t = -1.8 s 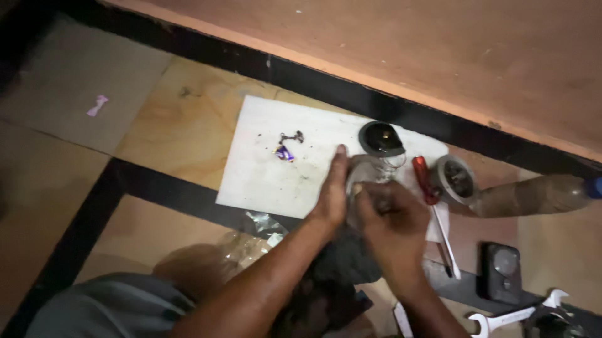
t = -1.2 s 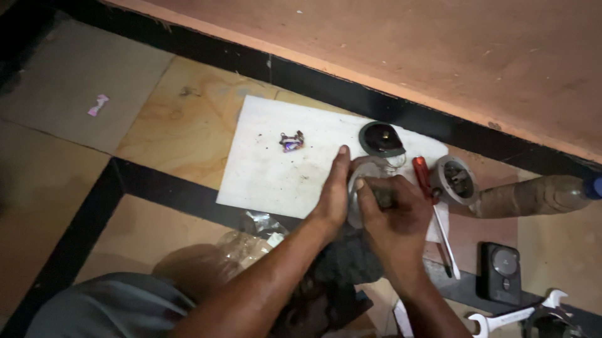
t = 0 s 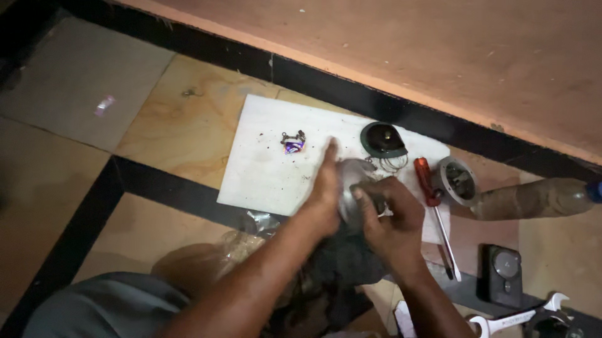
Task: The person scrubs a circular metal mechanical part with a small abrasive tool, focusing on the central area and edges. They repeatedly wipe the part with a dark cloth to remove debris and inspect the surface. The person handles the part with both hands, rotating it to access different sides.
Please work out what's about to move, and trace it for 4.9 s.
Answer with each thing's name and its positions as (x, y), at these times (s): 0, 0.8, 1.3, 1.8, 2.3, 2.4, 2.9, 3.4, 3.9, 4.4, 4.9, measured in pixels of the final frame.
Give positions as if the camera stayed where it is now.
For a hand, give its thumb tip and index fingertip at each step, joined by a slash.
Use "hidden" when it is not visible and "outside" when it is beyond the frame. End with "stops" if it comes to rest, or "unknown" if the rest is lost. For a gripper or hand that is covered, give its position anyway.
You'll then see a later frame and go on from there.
round silver metal cover: (354, 188) (343, 180) (351, 183) (339, 179) (349, 184) (339, 178) (351, 184) (341, 170) (345, 159) (354, 145) (352, 157)
small folded piece of sandpaper: (373, 201) (366, 195) (366, 195) (366, 195) (363, 194) (365, 193) (361, 198) (381, 180) (375, 185) (375, 173) (377, 174)
left hand: (327, 145)/(368, 170) (313, 130)/(362, 159) (323, 130)/(371, 164) (310, 136)/(360, 159) (320, 130)/(367, 159) (307, 138)/(358, 160) (316, 128)/(354, 144) (303, 136)/(355, 149) (320, 143)/(334, 124) (324, 134)/(348, 122) (355, 151)/(355, 133)
right hand: (354, 192)/(359, 188) (348, 197)/(352, 192) (350, 195)/(355, 191) (348, 195)/(353, 193) (347, 196)/(351, 189) (348, 197)/(353, 192) (347, 197)/(352, 187) (366, 185)/(373, 180) (370, 186)/(374, 166) (372, 189)/(387, 158) (347, 217)/(383, 146)

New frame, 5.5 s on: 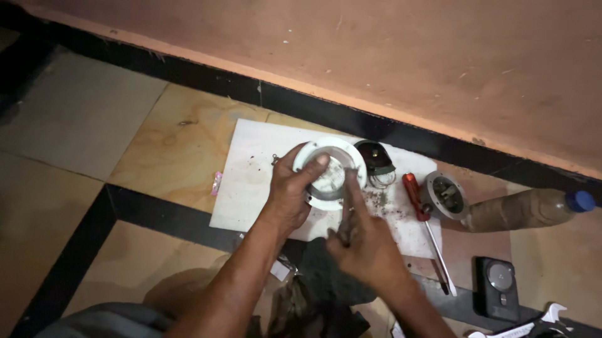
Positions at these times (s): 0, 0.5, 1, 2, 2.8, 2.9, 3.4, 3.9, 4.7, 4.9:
round silver metal cover: (329, 174) (336, 189) (321, 174) (320, 204) (332, 209) (322, 179) (316, 212) (312, 216) stops
small folded piece of sandpaper: (346, 203) (361, 198) (337, 207) (347, 213) (353, 208) (346, 208) (386, 197) (345, 215) (330, 222) hidden
left hand: (324, 160)/(328, 149) (341, 179)/(343, 160) (324, 162)/(327, 151) (332, 194)/(338, 175) (339, 199)/(345, 178) (330, 175)/(331, 159) (329, 213)/(324, 187) (328, 237)/(318, 193) (323, 239)/(310, 190) (324, 240)/(309, 190)
right hand: (331, 243)/(357, 171) (334, 234)/(359, 165) (330, 242)/(348, 167) (347, 254)/(345, 179) (344, 253)/(348, 175) (340, 261)/(352, 184) (374, 217)/(383, 190) (343, 214)/(343, 202) (333, 216)/(334, 213) (329, 210)/(331, 210)

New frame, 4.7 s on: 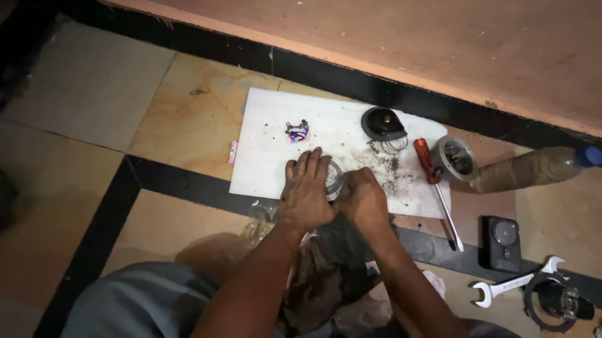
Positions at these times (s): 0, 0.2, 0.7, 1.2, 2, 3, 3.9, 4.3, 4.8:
right hand: (347, 181)/(347, 177) (343, 175)/(344, 175) (344, 187)/(346, 174) (348, 173)/(345, 170) (341, 199)/(346, 183) (344, 175)/(338, 168) (348, 171)/(344, 167) (351, 180)/(345, 174) (347, 190)/(346, 173)

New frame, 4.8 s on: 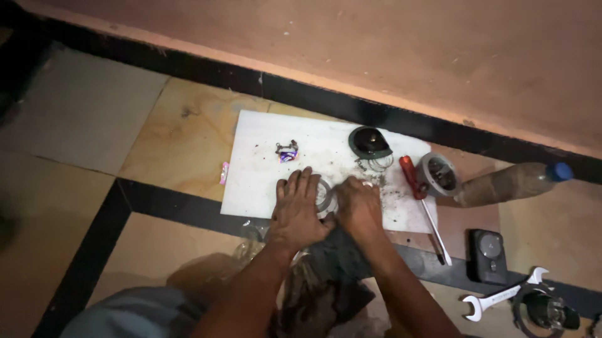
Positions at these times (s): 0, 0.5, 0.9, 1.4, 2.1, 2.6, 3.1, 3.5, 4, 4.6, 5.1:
round silver metal cover: (320, 196) (318, 196) (320, 197) (332, 192) (350, 195) (342, 197) (344, 194) (341, 191) (338, 191) (338, 189) (345, 201)
small folded piece of sandpaper: hidden hidden hidden (359, 183) (371, 177) (346, 188) (358, 185) (357, 179) (345, 185) (350, 184) (361, 183)
left hand: (331, 217)/(314, 174) (330, 216)/(312, 173) (327, 217)/(310, 165) (327, 183)/(344, 174) (327, 161)/(367, 170) (325, 156)/(364, 163) (324, 154)/(364, 163) (322, 151)/(361, 162) (321, 154)/(358, 164) (317, 154)/(355, 162) (327, 158)/(361, 180)
right hand: (335, 208)/(334, 192) (336, 192)/(327, 184) (358, 207)/(353, 202) (361, 193)/(356, 184) (363, 180)/(357, 172) (358, 194)/(348, 188) (359, 189)/(348, 184) (355, 187)/(348, 185) (351, 197)/(342, 189) (348, 195)/(342, 187) (358, 188)/(360, 176)

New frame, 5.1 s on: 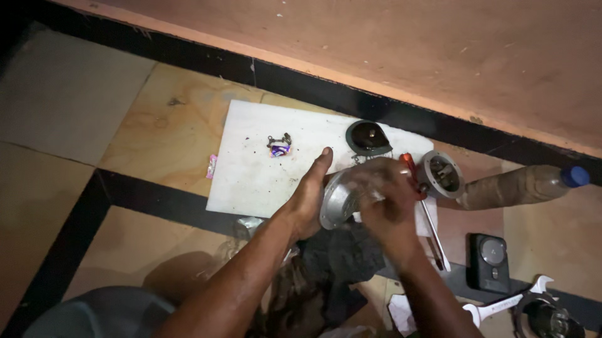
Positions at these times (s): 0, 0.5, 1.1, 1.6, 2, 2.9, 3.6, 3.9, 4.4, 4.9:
round silver metal cover: (340, 198) (341, 208) (336, 203) (338, 193) (336, 191) (335, 186) (341, 187) (342, 187) (338, 194) (334, 179)
small folded piece of sandpaper: (357, 180) (362, 187) (352, 179) (360, 172) (343, 179) (350, 173) (371, 168) (375, 167) (361, 166) (373, 166)
left hand: (323, 151)/(359, 176) (333, 153)/(369, 186) (327, 152)/(352, 177) (324, 147)/(362, 169) (321, 147)/(357, 163) (312, 147)/(352, 165) (317, 146)/(360, 161) (320, 148)/(360, 164) (336, 154)/(356, 178) (318, 147)/(352, 162)
right hand: (354, 186)/(356, 173) (363, 193)/(349, 178) (350, 182)/(338, 188) (358, 179)/(356, 168) (354, 189)/(343, 181) (346, 185)/(352, 170) (360, 172)/(359, 162) (365, 172)/(361, 164) (357, 180)/(353, 167) (365, 175)/(366, 160)

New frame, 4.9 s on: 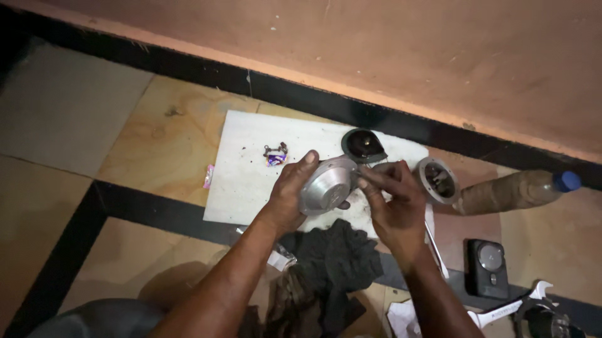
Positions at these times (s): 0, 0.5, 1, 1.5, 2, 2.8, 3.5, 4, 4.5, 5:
round silver metal cover: (328, 186) (336, 191) (339, 194) (339, 194) (338, 195) (340, 196) (331, 184) (339, 190) (341, 197) (308, 166)
small folded piece of sandpaper: (367, 172) (370, 163) (367, 168) (368, 169) (367, 172) (367, 174) (369, 166) (377, 160) (367, 171) (374, 192)
left hand: (311, 154)/(346, 169) (315, 158)/(356, 158) (322, 160)/(362, 162) (321, 157)/(362, 164) (319, 160)/(361, 166) (322, 158)/(362, 168) (306, 155)/(348, 160) (301, 154)/(360, 161) (317, 159)/(366, 176) (269, 129)/(322, 135)
right hand: (359, 182)/(360, 166) (365, 176)/(367, 166) (366, 179)/(363, 172) (362, 180)/(359, 175) (359, 184)/(351, 181) (365, 189)/(354, 182) (369, 182)/(367, 172) (386, 166)/(387, 157) (369, 179)/(363, 171) (368, 199)/(370, 189)

